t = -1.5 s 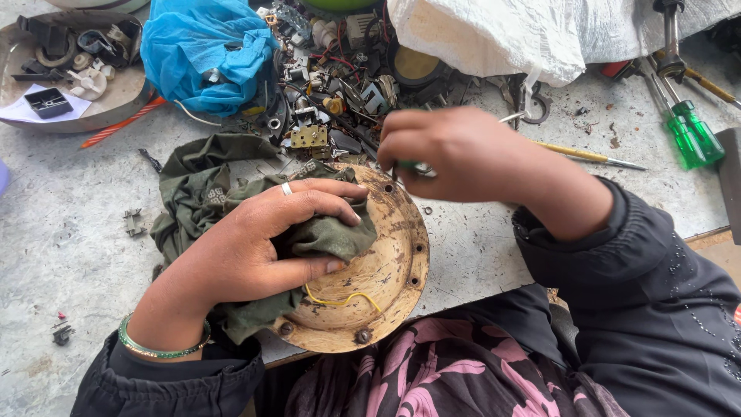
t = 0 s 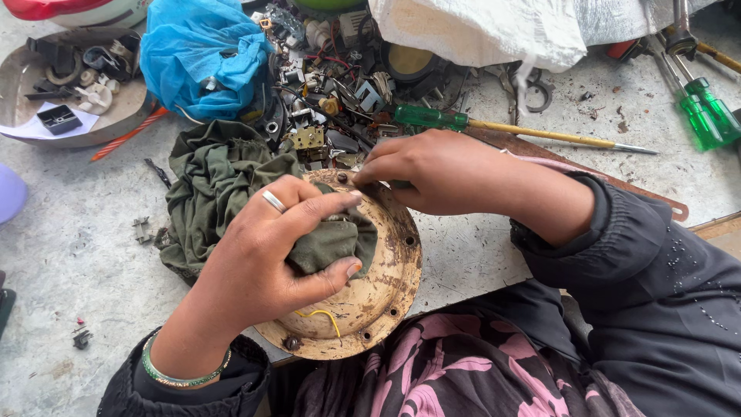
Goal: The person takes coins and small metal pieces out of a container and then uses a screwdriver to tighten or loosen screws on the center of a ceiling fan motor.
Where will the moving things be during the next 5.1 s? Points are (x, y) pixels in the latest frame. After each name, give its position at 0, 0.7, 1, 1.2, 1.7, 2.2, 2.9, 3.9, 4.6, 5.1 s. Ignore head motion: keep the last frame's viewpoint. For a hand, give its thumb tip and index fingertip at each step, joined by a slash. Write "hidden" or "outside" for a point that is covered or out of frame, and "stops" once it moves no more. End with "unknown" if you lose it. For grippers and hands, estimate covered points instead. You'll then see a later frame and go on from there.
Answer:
round beige ceiling fan motor: (332, 266) (325, 267) (322, 267) (323, 268) (322, 266) (340, 273) (330, 257) (315, 252) stops
olive green cloth: (237, 197) (225, 203) (222, 202) (222, 204) (223, 203) (236, 178) (298, 233) (280, 237) stops
green-handled screwdriver with short yellow sleeve: hidden (465, 188) (443, 195) (476, 192) (440, 196) (383, 216) (411, 163) (439, 194) (368, 203) (399, 187)
left hand: (353, 270)/(350, 197) (346, 273)/(341, 230) (346, 272)/(341, 230) (345, 271)/(342, 229) (345, 267)/(344, 226) (344, 261)/(337, 222) (319, 245)/(323, 212) (296, 250)/(298, 217) stops
right hand: (394, 196)/(357, 183) (546, 135)/(499, 138) (520, 147)/(476, 154) (570, 136)/(480, 170) (470, 148)/(434, 170) (370, 254)/(348, 216) (385, 172)/(358, 183) (400, 235)/(420, 122) (382, 224)/(383, 165) (391, 204)/(391, 157)

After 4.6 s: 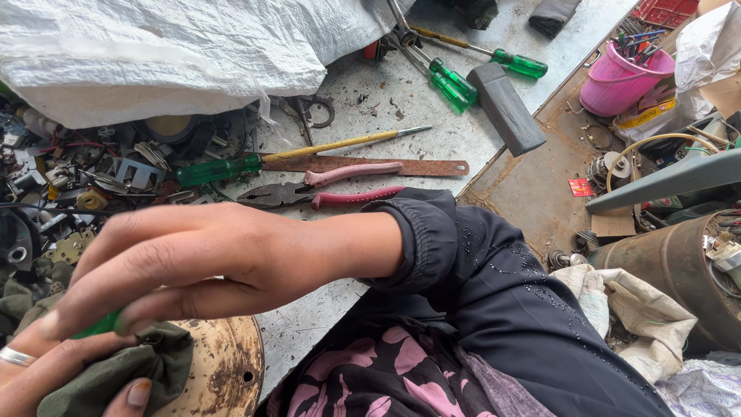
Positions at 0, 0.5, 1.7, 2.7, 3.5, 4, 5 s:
green-handled screwdriver with short yellow sleeve: (106, 322) (151, 281) (154, 278) (130, 251) (148, 242) (128, 254) (213, 310)
left hand: (141, 370)/(131, 333) (143, 371)/(128, 335) (142, 379)/(123, 340) (141, 381)/(123, 343) (139, 385)/(113, 345) (138, 384)/(114, 343) (124, 389)/(106, 347)
right hand: (154, 326)/(91, 278) (156, 300)/(113, 260) (160, 316)/(113, 263) (163, 290)/(114, 259) (169, 297)/(136, 257) (180, 311)/(153, 268) (236, 314)/(207, 297)

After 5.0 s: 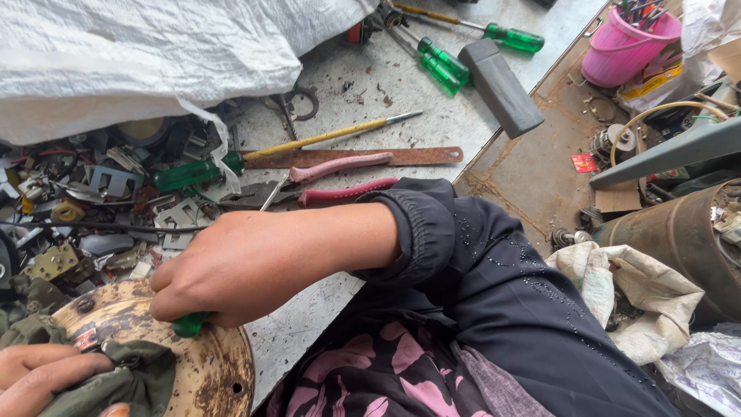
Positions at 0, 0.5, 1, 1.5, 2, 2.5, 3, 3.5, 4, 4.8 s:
olive green cloth: (116, 382) (117, 382) (119, 379) (117, 377) (117, 379) (115, 378) (114, 377) (116, 375) (113, 379) (86, 386)
green-handled screwdriver with short yellow sleeve: (195, 320) (192, 306) (195, 311) (191, 321) (187, 314) (191, 303) (178, 283) (157, 291) (177, 303) (107, 305)
left hand: (122, 396)/(99, 357) (125, 395)/(104, 356) (125, 392)/(106, 350) (126, 395)/(102, 356) (127, 395)/(102, 357) (130, 393)/(103, 358) (125, 392)/(101, 354) (129, 388)/(105, 354) (131, 398)/(118, 349) (129, 396)/(103, 355)
right hand: (219, 323)/(187, 307) (207, 326)/(178, 295) (213, 319)/(189, 295) (214, 317)/(179, 306) (204, 304)/(172, 293) (214, 316)/(184, 298) (184, 281)/(178, 268) (174, 304)/(127, 294) (202, 314)/(167, 295) (149, 331)/(78, 301)

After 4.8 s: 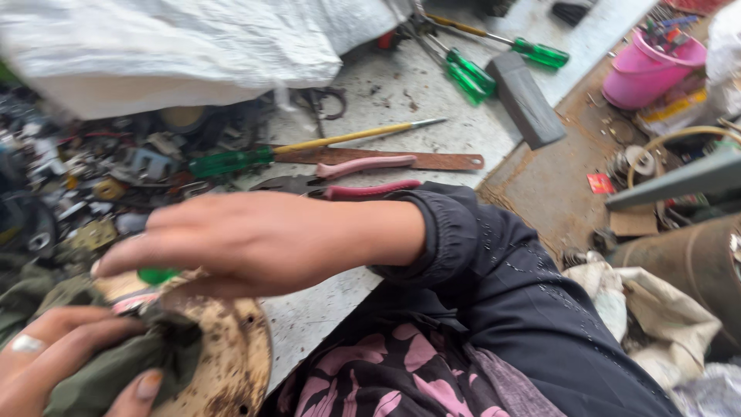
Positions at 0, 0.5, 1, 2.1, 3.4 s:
round beige ceiling fan motor: (176, 359) (165, 383) (159, 388) (159, 388) (187, 327)
olive green cloth: (116, 359) outside outside outside (156, 325)
green-handled screwdriver with short yellow sleeve: (160, 276) (220, 213) (227, 229) (228, 228) (175, 256)
left hand: (153, 374)/(133, 332) (175, 376)/(153, 334) (180, 378)/(158, 332) (173, 379)/(156, 335) (147, 353)/(131, 317)
right hand: (192, 304)/(137, 269) (227, 172)/(210, 140) (209, 208)/(212, 157) (196, 228)/(203, 183) (179, 303)/(111, 254)

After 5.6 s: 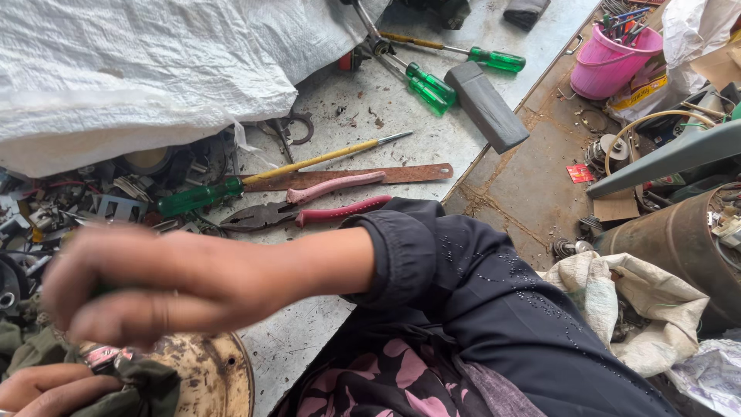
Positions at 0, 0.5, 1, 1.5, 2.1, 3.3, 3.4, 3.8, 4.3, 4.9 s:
round beige ceiling fan motor: hidden outside outside (163, 384) stops
olive green cloth: hidden outside outside (122, 395) (123, 399) stops
green-handled screwdriver with short yellow sleeve: hidden (160, 285) (129, 290) (125, 296) (129, 293) (199, 336) (203, 332) stops
right hand: (113, 317)/(82, 308) (154, 324)/(117, 299) (130, 292)/(80, 251) (124, 300)/(90, 274) (124, 328)/(74, 274) (217, 367)/(181, 340) (218, 355)/(188, 332) (217, 350)/(193, 325) (224, 338)/(194, 325) (219, 348)/(197, 323)

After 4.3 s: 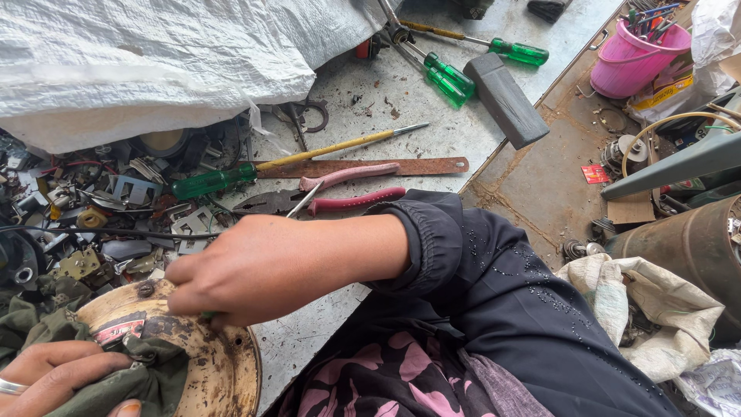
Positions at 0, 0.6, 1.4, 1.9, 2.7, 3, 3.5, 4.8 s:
round beige ceiling fan motor: (164, 366) (163, 365) (163, 368) (163, 367) (164, 368) (166, 365) (164, 366) (142, 415)
olive green cloth: (122, 379) (120, 377) (122, 380) (122, 379) (125, 380) (124, 377) (123, 376) outside
green-handled screwdriver with short yellow sleeve: (211, 314) (211, 315) (212, 319) (210, 318) (289, 195) (218, 305) (209, 291) (225, 186)
left hand: (103, 395)/(123, 356) (121, 397)/(120, 353) (129, 399)/(123, 353) (135, 397)/(118, 359) (133, 396)/(123, 354) (131, 399)/(122, 354) (136, 395)/(118, 351) (146, 409)/(116, 367)
right hand: (227, 319)/(198, 305) (222, 329)/(200, 303) (223, 326)/(196, 309) (228, 321)/(192, 310) (205, 275)/(187, 270) (225, 312)/(207, 301) (208, 321)/(192, 289) (207, 171)/(181, 167)

